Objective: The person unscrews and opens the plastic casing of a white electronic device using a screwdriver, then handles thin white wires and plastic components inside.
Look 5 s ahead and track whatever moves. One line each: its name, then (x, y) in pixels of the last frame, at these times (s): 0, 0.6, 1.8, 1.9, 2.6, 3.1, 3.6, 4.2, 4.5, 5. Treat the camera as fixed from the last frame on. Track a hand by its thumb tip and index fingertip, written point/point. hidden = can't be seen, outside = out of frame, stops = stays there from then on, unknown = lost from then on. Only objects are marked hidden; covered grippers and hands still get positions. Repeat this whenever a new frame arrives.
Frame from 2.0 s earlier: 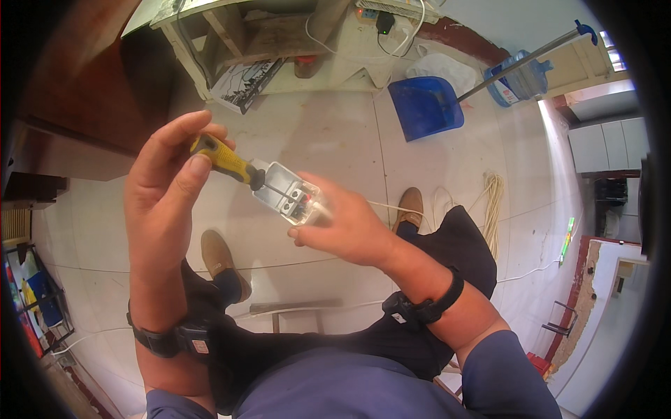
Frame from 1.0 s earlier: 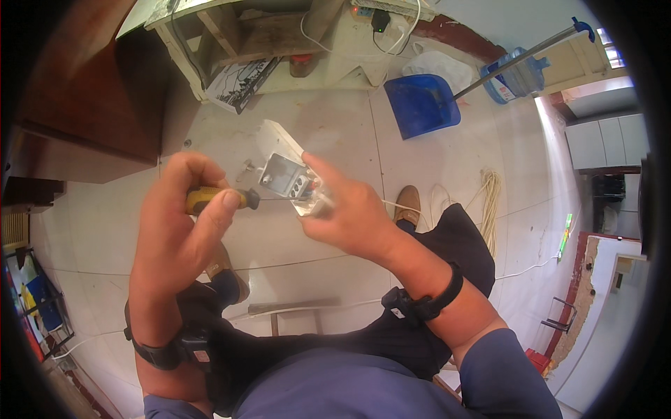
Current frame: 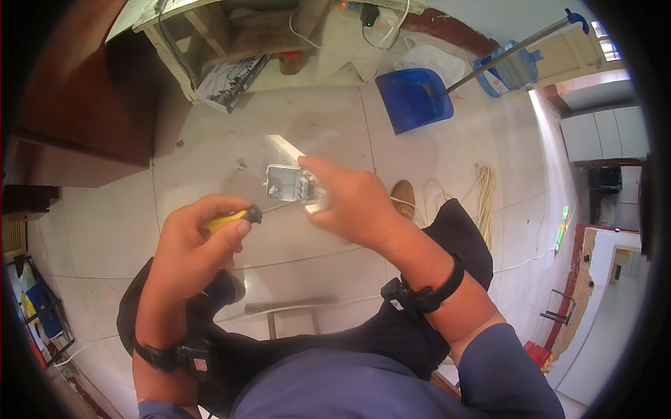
yellow and black screwdriver: (241, 218) (242, 221) (139, 147) (135, 149) (131, 156) (136, 159) (138, 155) (138, 152) (143, 152) (149, 145)
white power strip with hinged cover: (296, 176) (289, 175) (217, 159) (211, 160) (213, 161) (215, 161) (215, 158) (215, 160) (219, 163) (226, 158)
left hand: (245, 223)/(248, 215) (244, 235)/(248, 207) (175, 141)/(171, 142) (172, 141)/(168, 141) (171, 145)/(168, 146) (175, 146)/(173, 149) (177, 145)/(173, 147) (175, 140)/(174, 144) (182, 143)/(181, 147) (187, 138)/(182, 141)
right hand: (313, 206)/(306, 155) (312, 206)/(303, 156) (292, 219)/(288, 196) (293, 217)/(295, 219) (291, 223)/(299, 232) (294, 213)/(299, 226) (296, 207)/(300, 226) (294, 217)/(292, 236) (294, 216)/(296, 239) (297, 208)/(298, 234)

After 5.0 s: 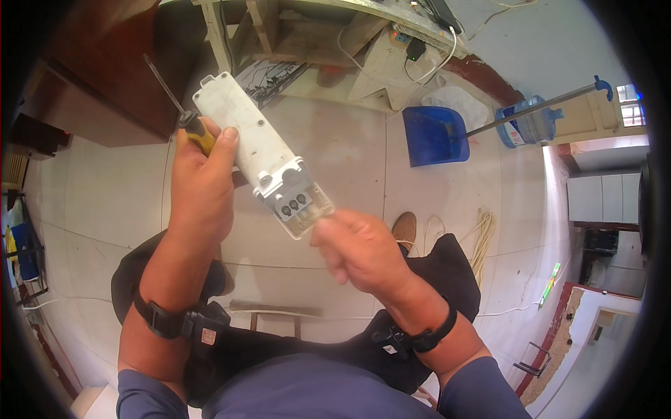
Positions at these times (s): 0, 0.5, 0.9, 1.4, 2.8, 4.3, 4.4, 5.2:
yellow and black screwdriver: (190, 120) (189, 115) (255, 136) (255, 175) (293, 192) (299, 206) (298, 207) (294, 203)
white power strip with hinged cover: (263, 154) (259, 158) (311, 175) (387, 138) (380, 141) (380, 138) (380, 138) (370, 139)
white power cord: (321, 217) (315, 245) (347, 265) (375, 234) (366, 231) (363, 231) stops
left hand: (230, 125)/(224, 126) (231, 124)/(225, 123) (279, 150)/(274, 140) (260, 183)/(241, 162) (270, 178)/(264, 168) (288, 206)/(280, 187) (289, 205)/(280, 188) (272, 192)/(267, 188)
right hand: (321, 217)/(316, 241) (330, 206)/(296, 232) (354, 173)/(293, 198) (417, 142)/(364, 153) (404, 150)/(360, 152) (406, 144)/(356, 153) (402, 147)/(356, 154) (393, 147)/(347, 157)

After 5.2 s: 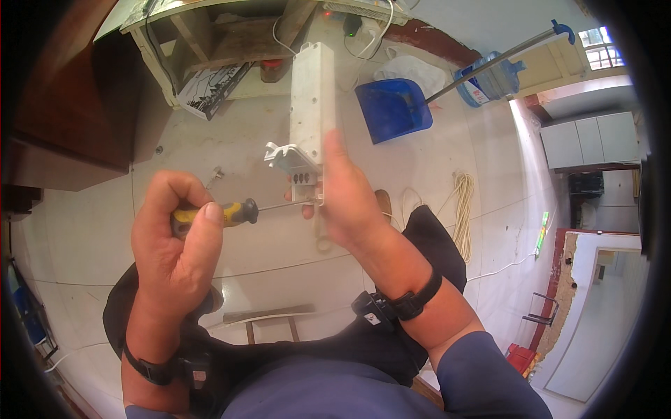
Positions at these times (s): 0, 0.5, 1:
left hand: (209, 206)/(202, 203) (223, 211)/(211, 196) (231, 222)/(224, 206)

